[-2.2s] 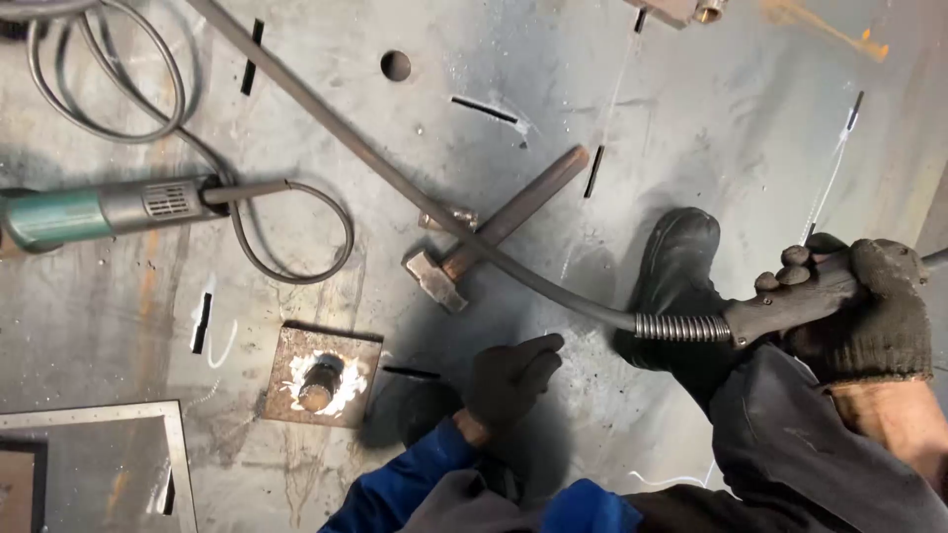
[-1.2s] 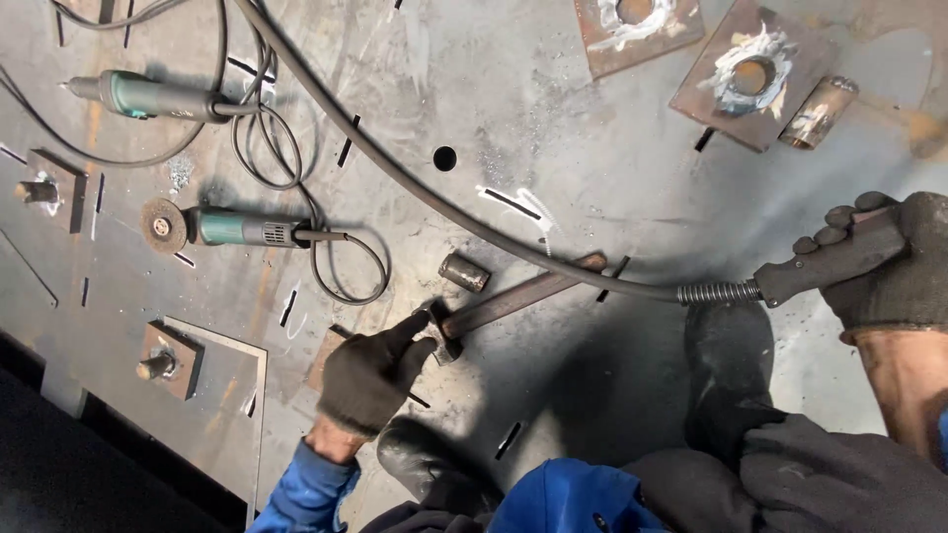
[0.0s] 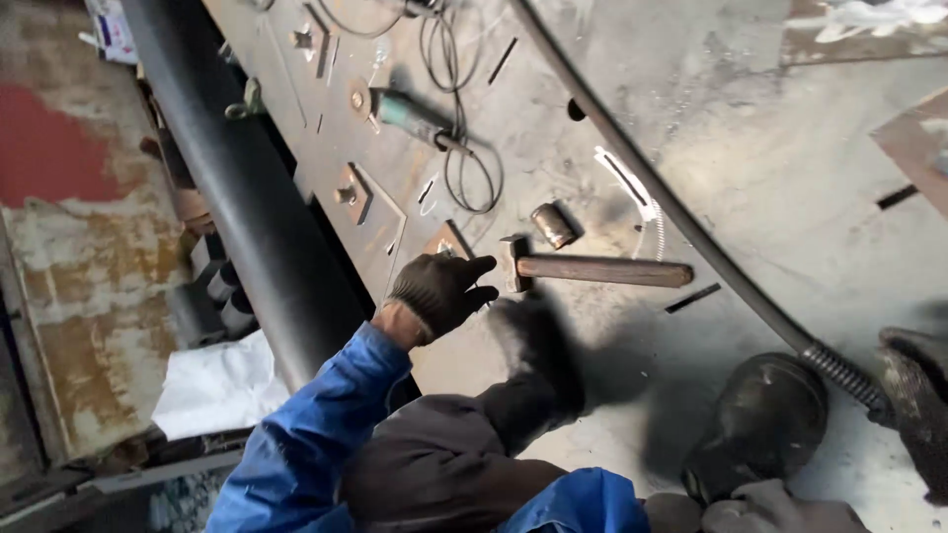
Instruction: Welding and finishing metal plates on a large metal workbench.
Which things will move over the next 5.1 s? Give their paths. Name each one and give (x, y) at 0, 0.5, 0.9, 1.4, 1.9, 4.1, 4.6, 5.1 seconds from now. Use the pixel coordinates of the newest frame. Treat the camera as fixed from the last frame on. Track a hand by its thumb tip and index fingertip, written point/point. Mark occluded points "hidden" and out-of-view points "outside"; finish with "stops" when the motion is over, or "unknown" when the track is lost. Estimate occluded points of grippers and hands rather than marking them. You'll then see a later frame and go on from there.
teal straight die grinder: (356, 15) (356, 15) (379, 18) (452, 107) (403, 118) hidden hidden (696, 436)
left hand: (491, 296)/(493, 262) (422, 137)/(406, 133) (442, 46)/(451, 60) (458, 103)/(438, 124) (430, 132)/(430, 128) (323, 2)/(321, 17) (379, 8)/(384, 15) (455, 78)/(463, 49)

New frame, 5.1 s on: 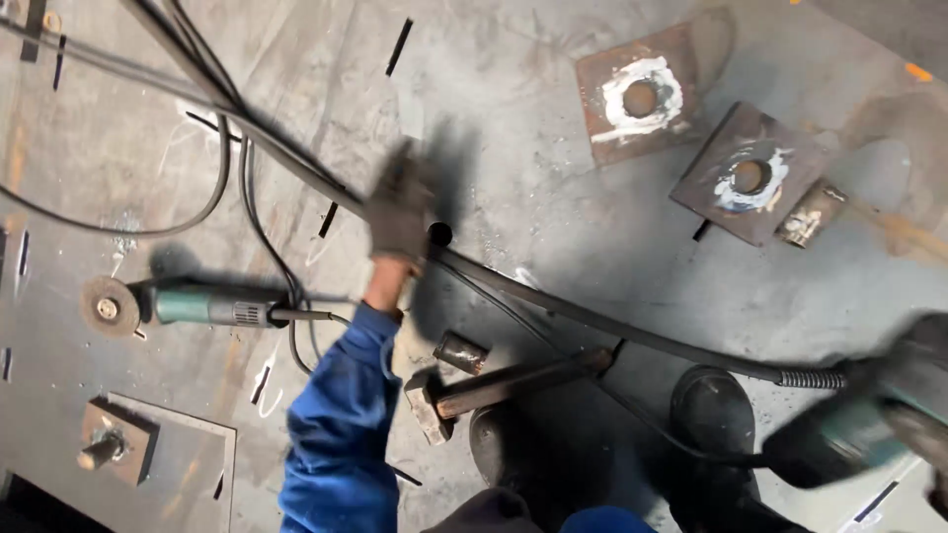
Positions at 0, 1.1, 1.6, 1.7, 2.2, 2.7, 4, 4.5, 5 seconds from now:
teal straight die grinder: (859, 422) (619, 409) (727, 407) (740, 406) (758, 409) (682, 382) (640, 324) (647, 329) (653, 338)
square steel plate with hole: (640, 96) (640, 96) (640, 96) (640, 96) (625, 112) (641, 131) (655, 135) (667, 143) (657, 142)
left hand: (422, 179)/(412, 145) (623, 336)/(644, 333) (690, 301)/(724, 291) (676, 268)/(658, 222) (652, 185)/(639, 117) (644, 136)/(636, 123) (653, 146)/(647, 116) (665, 150)/(658, 126) (651, 155)/(651, 121)
right hand: (861, 397)/(891, 318) (645, 421)/(633, 388) (716, 418)/(694, 317) (755, 385)/(724, 321) (784, 366)/(752, 326) (688, 329)/(663, 322) (635, 273)/(622, 268) (641, 270)/(629, 265) (643, 274)/(621, 279)

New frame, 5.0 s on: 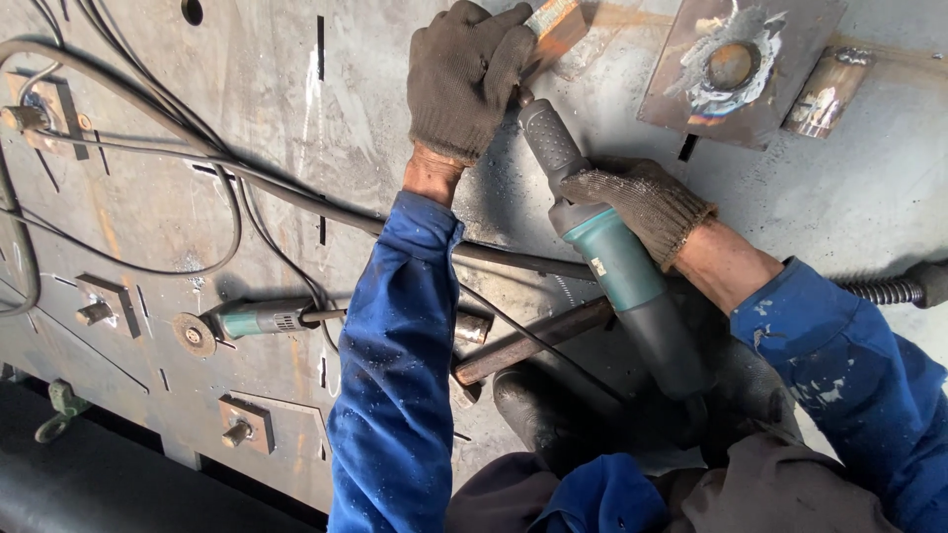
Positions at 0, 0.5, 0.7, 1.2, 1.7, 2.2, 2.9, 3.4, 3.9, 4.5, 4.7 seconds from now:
teal straight die grinder: (604, 244) (599, 241) (595, 237) (590, 239) (591, 238) (588, 238) (604, 234) (609, 238) (623, 300) (614, 302) (592, 276)
square steel plate with hole: (550, 33) (554, 31) (553, 32) (554, 35) (554, 30) (551, 35) (551, 33) (554, 31) (535, 10) (473, 105) (465, 102)
left hand: (532, 48)/(524, 10) (538, 47)/(530, 14) (535, 47)/(529, 15) (531, 46)/(524, 14) (530, 35)/(527, 8) (531, 34)/(525, 21) (525, 38)/(523, 9) (532, 45)/(527, 9) (540, 19)/(519, 23) (447, 139)/(427, 103) (454, 139)/(434, 98)
right hand: (575, 180)/(564, 192) (572, 173)/(566, 178) (570, 171)/(562, 177) (569, 171)/(559, 178) (565, 180)/(565, 176) (570, 180)/(563, 176) (574, 165)/(559, 180) (570, 182)/(568, 182) (587, 230)/(577, 240) (563, 247)/(562, 243) (548, 225)/(549, 219)

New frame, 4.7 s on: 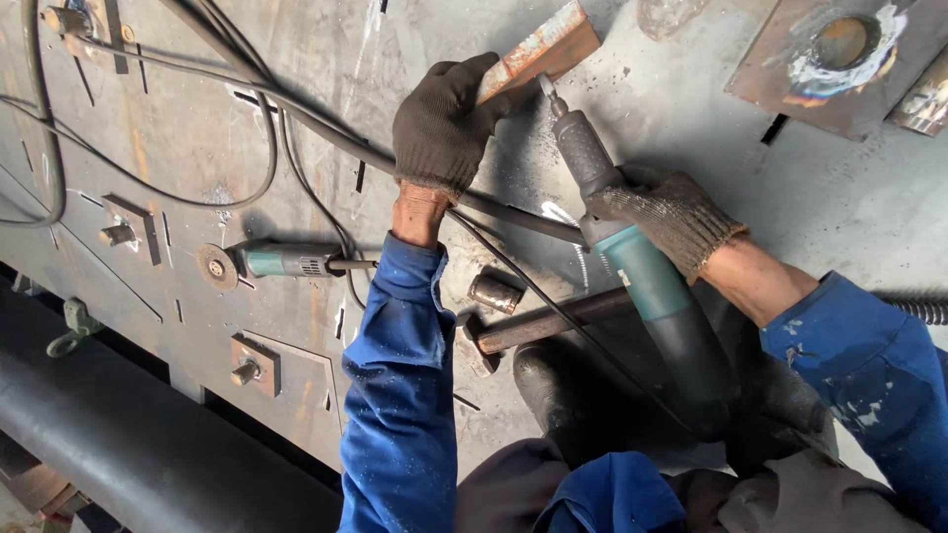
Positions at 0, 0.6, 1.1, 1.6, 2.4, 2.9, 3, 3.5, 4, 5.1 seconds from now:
teal straight die grinder: (637, 264) (621, 245) (613, 243) (612, 234) (609, 238) (625, 238) (622, 241) (626, 239) (630, 247) (636, 285)
square steel plate with hole: (536, 59) (539, 59) (539, 54) (539, 58) (539, 53) (536, 57) (537, 56) (544, 56) (548, 61) (539, 87)
left hand: (509, 105)/(493, 59) (509, 103)/(495, 63) (507, 97)/(493, 58) (513, 93)/(495, 62) (506, 94)/(495, 55) (508, 98)/(486, 61) (511, 101)/(491, 67) (509, 100)/(489, 63) (515, 101)/(492, 66) (500, 125)/(483, 84)
right hand: (597, 206)/(594, 201) (583, 177)/(578, 178) (576, 180)/(571, 186) (577, 175)/(573, 174) (568, 184)/(573, 180) (576, 178)/(572, 179) (575, 183)/(568, 179) (579, 178)/(574, 177) (579, 191)/(577, 186) (596, 226)/(592, 223)

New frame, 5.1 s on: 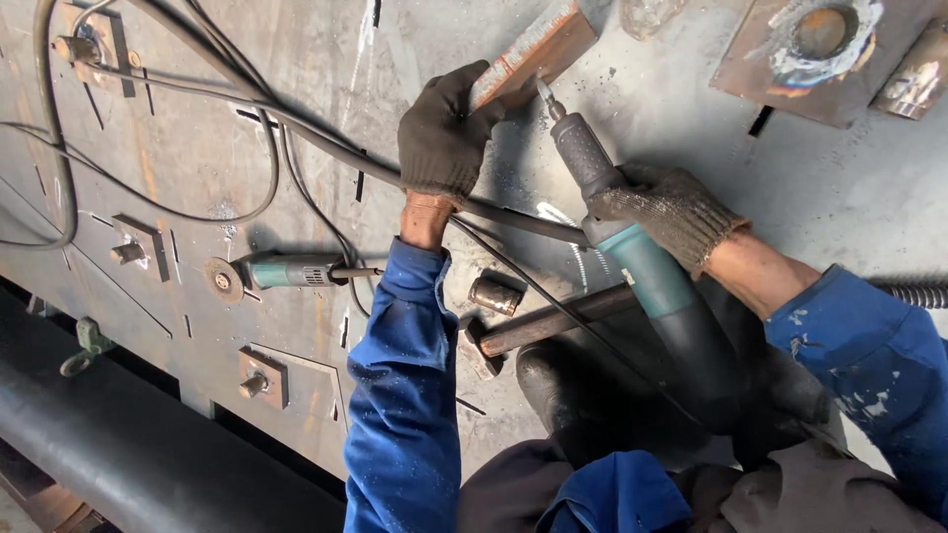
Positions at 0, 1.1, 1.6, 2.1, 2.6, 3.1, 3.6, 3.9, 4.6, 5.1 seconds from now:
teal straight die grinder: (641, 264) (622, 231) (625, 231) (630, 235) (635, 231) (660, 263) (779, 281) (842, 268) (727, 283) (714, 239)
square steel plate with hole: (533, 59) (537, 55) (537, 56) (540, 52) (541, 51) (520, 44) (488, 30) stops
square steel plate with hole: (818, 41) (818, 41) (818, 41) (818, 41) (818, 41) (818, 41) (818, 41) (773, 27) outside outside
left hand: (499, 107)/(481, 66) (498, 109)/(481, 71) (497, 106)/(479, 73) (498, 107)/(481, 68) (496, 101)/(478, 68) (456, 87)/(438, 53) (660, 141)/(679, 54) (707, 129)/(758, 40) (716, 6)/outside (645, 32)/outside
right hand: (599, 206)/(595, 204) (577, 169)/(579, 168) (575, 181)/(580, 179) (582, 170)/(577, 168) (581, 177)/(578, 182) (602, 213)/(599, 205) (783, 219)/(750, 169) (904, 220)/(838, 157) (732, 258)/(723, 218) (699, 168)/(678, 171)

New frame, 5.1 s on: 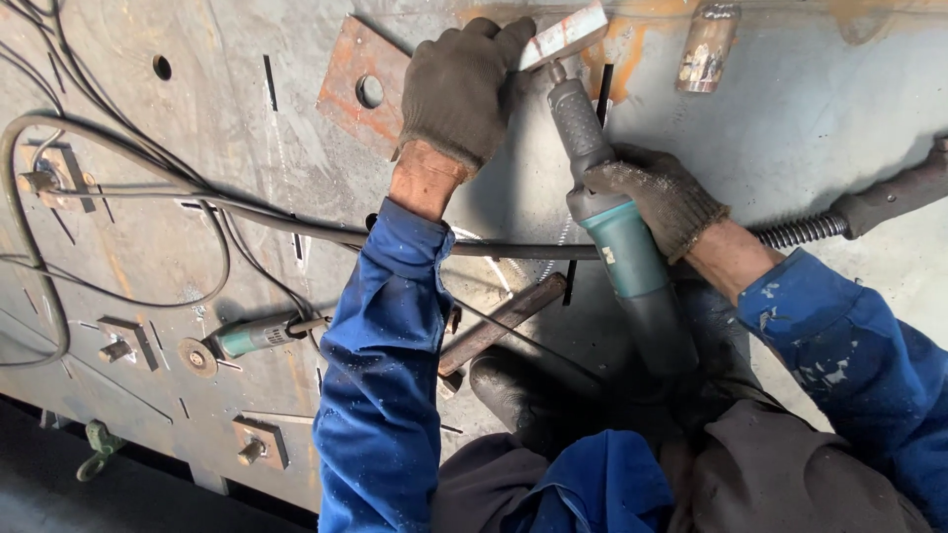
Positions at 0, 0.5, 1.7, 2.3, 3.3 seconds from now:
teal straight die grinder: (618, 234) (610, 224) (616, 239) (624, 284) (611, 225)
square steel plate with hole: (563, 38) (559, 30) (559, 36) (530, 45) (554, 31)
left hand: (519, 66)/(527, 15) (519, 65)/(524, 11) (526, 80)/(509, 26) (530, 44)/(504, 33) (543, 40)/(516, 26)
right hand: (593, 174)/(580, 178) (579, 160)/(572, 170) (585, 174)/(574, 184) (598, 224)/(582, 222) (583, 156)/(578, 174)

